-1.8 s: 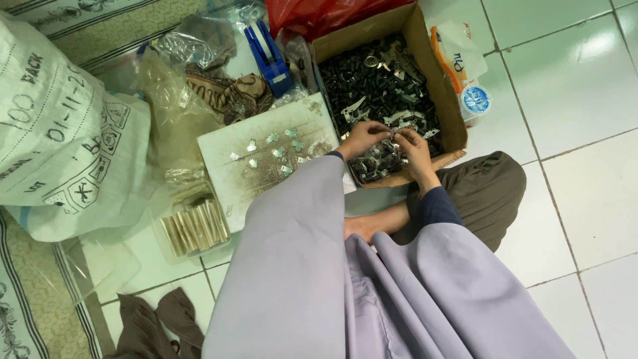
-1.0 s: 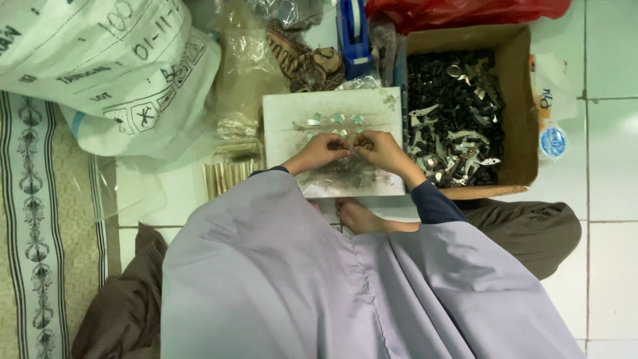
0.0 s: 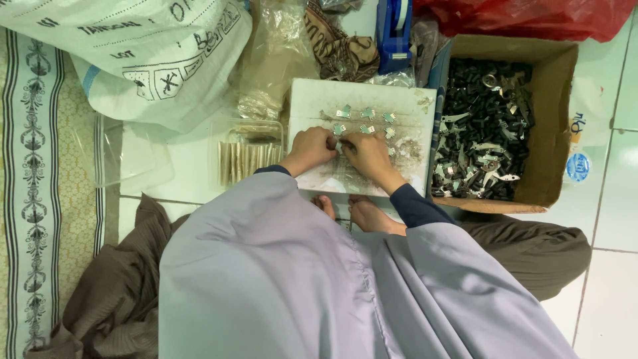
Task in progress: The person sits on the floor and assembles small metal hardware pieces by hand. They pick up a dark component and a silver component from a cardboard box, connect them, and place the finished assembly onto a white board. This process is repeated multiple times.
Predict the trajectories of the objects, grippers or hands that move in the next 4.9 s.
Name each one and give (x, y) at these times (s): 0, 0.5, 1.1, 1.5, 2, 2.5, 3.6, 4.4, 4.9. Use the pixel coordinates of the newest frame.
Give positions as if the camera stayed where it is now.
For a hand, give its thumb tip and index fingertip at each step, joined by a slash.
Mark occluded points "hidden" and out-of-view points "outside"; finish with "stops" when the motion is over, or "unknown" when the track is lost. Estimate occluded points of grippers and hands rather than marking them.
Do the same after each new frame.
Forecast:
small silver metal assembly: hidden hidden hidden hidden hidden (445, 159) (451, 155) (458, 151) (460, 148)
left hand: (337, 153)/(333, 148) (363, 139)/(357, 134) (447, 179)/(447, 173) (413, 175)/(414, 169) (408, 173)/(405, 174) (443, 166)/(438, 161) (447, 154)/(449, 147) (451, 155)/(456, 144) (462, 149)/(458, 136)
right hand: (348, 148)/(343, 140) (385, 130)/(384, 116) (443, 169)/(444, 160) (433, 180)/(437, 162) (427, 180)/(427, 165) (449, 161)/(455, 155) (463, 154)/(473, 148) (472, 151)/(474, 147) (464, 149)/(464, 147)

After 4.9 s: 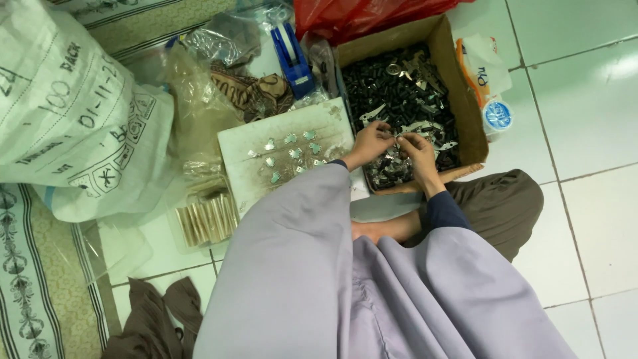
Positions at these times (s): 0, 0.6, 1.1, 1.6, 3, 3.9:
small silver metal assembly: (395, 138) (285, 151) (270, 160) hidden hidden hidden
small clear plastic bag: hidden hidden hidden (226, 150) (195, 139) (236, 121)
left hand: (395, 139)/(390, 128) (285, 154)/(284, 151) (260, 167)/(253, 157) (237, 161)/(234, 154) (194, 137)/(209, 138) (198, 120)/(224, 109)
right hand: (398, 138)/(399, 136) (286, 151)/(286, 146) (272, 160)/(273, 156) (234, 151)/(232, 146) (212, 140)/(210, 129) (248, 109)/(257, 116)

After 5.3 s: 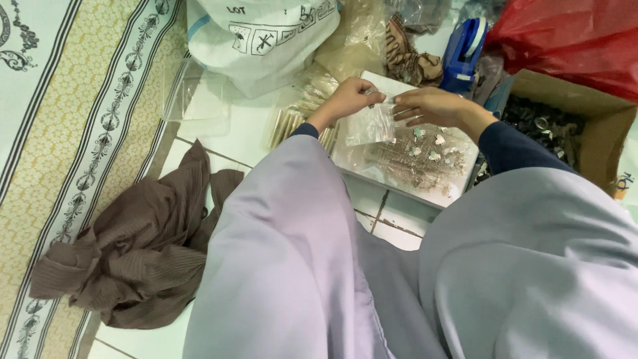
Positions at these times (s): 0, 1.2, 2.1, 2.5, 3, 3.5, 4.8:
small clear plastic bag: (371, 120) (305, 101) (353, 121) (363, 128) (382, 127) (377, 123) (373, 112)
small silver metal assembly: hidden hidden (371, 138) (378, 109) (393, 114) (389, 111) hidden
left hand: (384, 98)/(379, 100) (275, 95)/(272, 106) (356, 114)/(351, 115) (363, 119)/(359, 118) (379, 114)/(376, 116) (377, 111)/(373, 113) (378, 103)/(374, 105)
right hand: (392, 99)/(390, 101) (371, 135)/(370, 133) (378, 147)/(372, 139) (377, 116)/(381, 107) (391, 119)/(394, 114) (388, 121)/(392, 112) (376, 143)/(385, 148)

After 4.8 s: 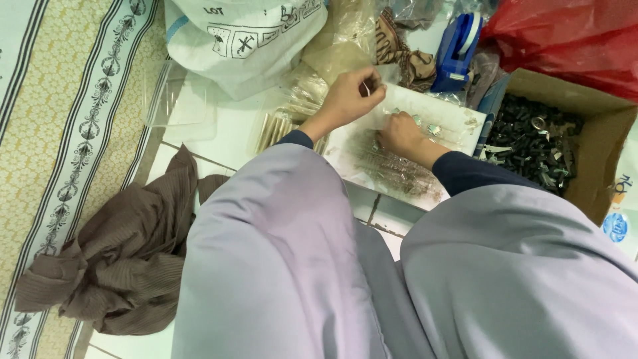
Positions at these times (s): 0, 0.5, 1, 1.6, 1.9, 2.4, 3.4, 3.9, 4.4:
small silver metal assembly: (379, 144) (379, 144) (379, 144) (379, 144) (379, 144) (379, 148) (428, 98) (407, 82) hidden
small clear plastic bag: (377, 100) (382, 116) (377, 106) (358, 89) (319, 73) (374, 100) (396, 108) (389, 103) (349, 92)
small silver metal assembly: (380, 140) (390, 125) (393, 91) hidden hidden hidden hidden hidden hidden
left hand: (382, 90)/(378, 93) (381, 109)/(381, 105) (382, 93)/(381, 90) (352, 67)/(351, 65) (301, 47)/(294, 34) (388, 96)/(380, 81) (388, 105)/(383, 94) (385, 97)/(381, 94) (351, 81)/(348, 77)
right hand: (380, 132)/(388, 137) (386, 139)/(386, 126) (388, 102)/(393, 91) (394, 73)/(379, 54) (386, 103)/(383, 102) (388, 147)/(385, 147) (426, 106)/(418, 106) (407, 80)/(404, 86) (394, 119)/(393, 113)

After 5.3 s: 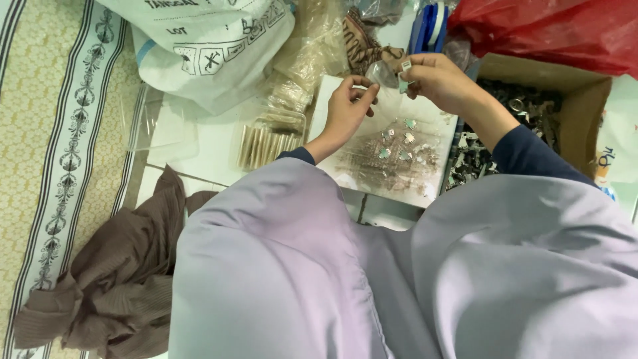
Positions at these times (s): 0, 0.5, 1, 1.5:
small clear plastic bag: (379, 85) (365, 89) (344, 94) (380, 126)
small silver metal assembly: (405, 78) (394, 52) hidden hidden
left hand: (376, 85)/(372, 87) (358, 74)/(355, 69) (337, 77)/(334, 68) (372, 112)/(373, 106)
right hand: (399, 74)/(398, 79) (400, 56)/(398, 60) (403, 115)/(399, 108) (401, 122)/(396, 114)

